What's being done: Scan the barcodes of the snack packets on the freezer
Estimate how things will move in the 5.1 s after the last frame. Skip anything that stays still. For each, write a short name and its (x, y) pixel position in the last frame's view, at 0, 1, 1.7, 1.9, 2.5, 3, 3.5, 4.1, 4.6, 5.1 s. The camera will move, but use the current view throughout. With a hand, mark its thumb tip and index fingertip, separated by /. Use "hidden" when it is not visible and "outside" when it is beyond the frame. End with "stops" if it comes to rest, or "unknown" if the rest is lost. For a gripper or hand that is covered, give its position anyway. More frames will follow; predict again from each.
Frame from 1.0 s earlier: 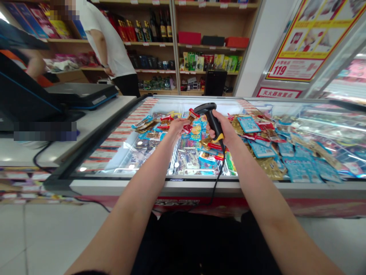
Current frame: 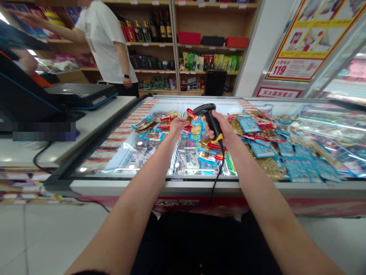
black and yellow barcode scanner: (210, 118) (212, 117) (218, 113) (222, 111) (225, 111) (218, 113) (213, 117) (212, 118) stops
red snack packet: (189, 120) (188, 119) (162, 124) (161, 127) stops
gold snack packet: hidden hidden hidden (213, 131) (210, 131) (195, 125) (189, 121) (190, 122) (188, 123) (186, 123)
left hand: (190, 122)/(185, 121) (187, 122)/(184, 121) (169, 123)/(164, 118) (196, 124)/(194, 119) (215, 139)/(214, 129) (193, 130)/(189, 120) (185, 122)/(184, 120) (186, 122)/(185, 119) (184, 121)/(184, 119) (182, 122)/(181, 118)
right hand: (212, 108)/(204, 119) (214, 106)/(205, 117) (224, 100)/(211, 112) (227, 99)/(215, 110) (230, 97)/(217, 108) (222, 102)/(211, 113) (215, 106)/(207, 116) (213, 108)/(206, 117) (210, 110)/(205, 120) (210, 110)/(205, 120)

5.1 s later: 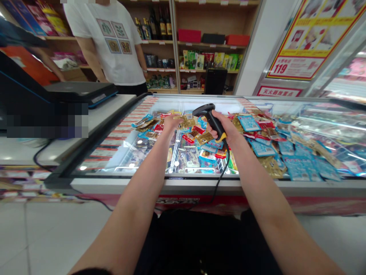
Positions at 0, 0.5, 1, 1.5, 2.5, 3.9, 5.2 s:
black and yellow barcode scanner: (210, 118) (211, 117) (212, 117) (211, 117) (207, 121) (208, 119) (218, 115)
gold snack packet: (186, 121) (166, 121) (159, 123) stops
red snack packet: (196, 132) (196, 132) (196, 132) (196, 131) (182, 114) (176, 118) (156, 125)
left hand: (183, 120)/(181, 117) (160, 122)/(158, 116) (192, 131)/(187, 131) (192, 136)/(193, 132) (187, 118)/(183, 117) (178, 122)/(176, 114) (212, 145)/(204, 133)
right hand: (211, 109)/(205, 118) (212, 108)/(206, 117) (212, 108)/(207, 118) (212, 109)/(206, 118) (206, 113)/(202, 123) (208, 111)/(203, 121) (220, 104)/(212, 114)

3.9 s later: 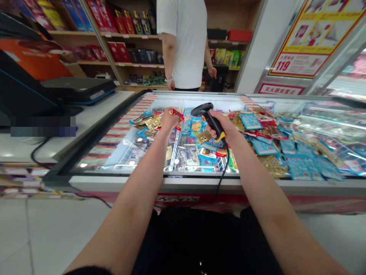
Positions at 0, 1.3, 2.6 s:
black and yellow barcode scanner: (209, 117) (219, 112) (213, 115)
red snack packet: (176, 115) (155, 122) (155, 122)
gold snack packet: (204, 136) (209, 130) (187, 117)
left hand: (178, 120)/(176, 112) (213, 143)/(204, 131) (186, 120)/(185, 113)
right hand: (209, 108)/(204, 119) (221, 101)/(213, 111) (212, 109)/(207, 116)

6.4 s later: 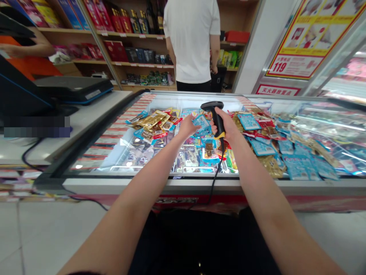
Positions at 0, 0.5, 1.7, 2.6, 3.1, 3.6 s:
black and yellow barcode scanner: (217, 115) (210, 117) stops
blue snack packet: (201, 123) (184, 117) (190, 116) (189, 116) (189, 116) (168, 118)
left hand: (199, 128)/(195, 120) (185, 119)/(178, 117) (188, 121)/(183, 118) (188, 121)/(183, 118) (188, 121)/(183, 119) (163, 115)/(160, 109)
right hand: (215, 105)/(212, 116) (212, 110)/(204, 117) (211, 106)/(202, 116) (210, 105)/(200, 117) (210, 105)/(200, 118) (213, 105)/(203, 116)

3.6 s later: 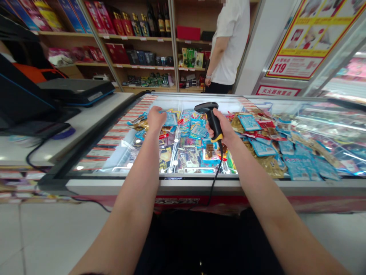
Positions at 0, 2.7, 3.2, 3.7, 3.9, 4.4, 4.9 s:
black and yellow barcode scanner: (212, 117) (207, 123) (207, 123) (212, 118) (214, 117) (225, 113) (228, 111)
blue snack packet: (198, 129) (182, 119) (174, 116) (166, 115) (165, 122) stops
left hand: (164, 116)/(162, 110) (186, 116)/(178, 116) unknown
right hand: (213, 106)/(204, 117) (205, 116)/(200, 126) (205, 116)/(200, 126) (212, 109)/(204, 118) (215, 105)/(207, 116) (229, 100)/(217, 110) (231, 99)/(218, 108)

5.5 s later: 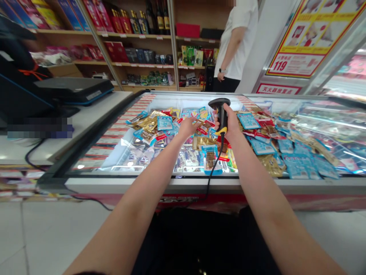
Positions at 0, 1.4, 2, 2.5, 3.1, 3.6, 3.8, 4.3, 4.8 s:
black and yellow barcode scanner: (221, 113) (211, 117) (210, 118) (209, 118) (210, 118) (212, 117) (215, 115) stops
gold snack packet: (197, 126) (186, 118) (183, 118) (183, 118) (163, 118) (161, 122) (154, 123) (151, 127) (151, 127)
red snack packet: (202, 131) (202, 131) (202, 131) (202, 131) (202, 131) (202, 131) (202, 131) (203, 133) (191, 131)
left hand: (200, 124)/(199, 123) (180, 114)/(178, 108) (178, 114)/(177, 110) (178, 113)/(177, 110) (152, 109)/(150, 104) (166, 121)/(160, 117) (165, 118)/(158, 111) (211, 129)/(205, 128) (199, 127)/(194, 122)
right hand: (224, 99)/(214, 109) (211, 108)/(204, 117) (209, 109)/(204, 120) (209, 110)/(202, 120) (210, 109)/(202, 118) (212, 106)/(204, 115) (216, 104)/(207, 114) stops

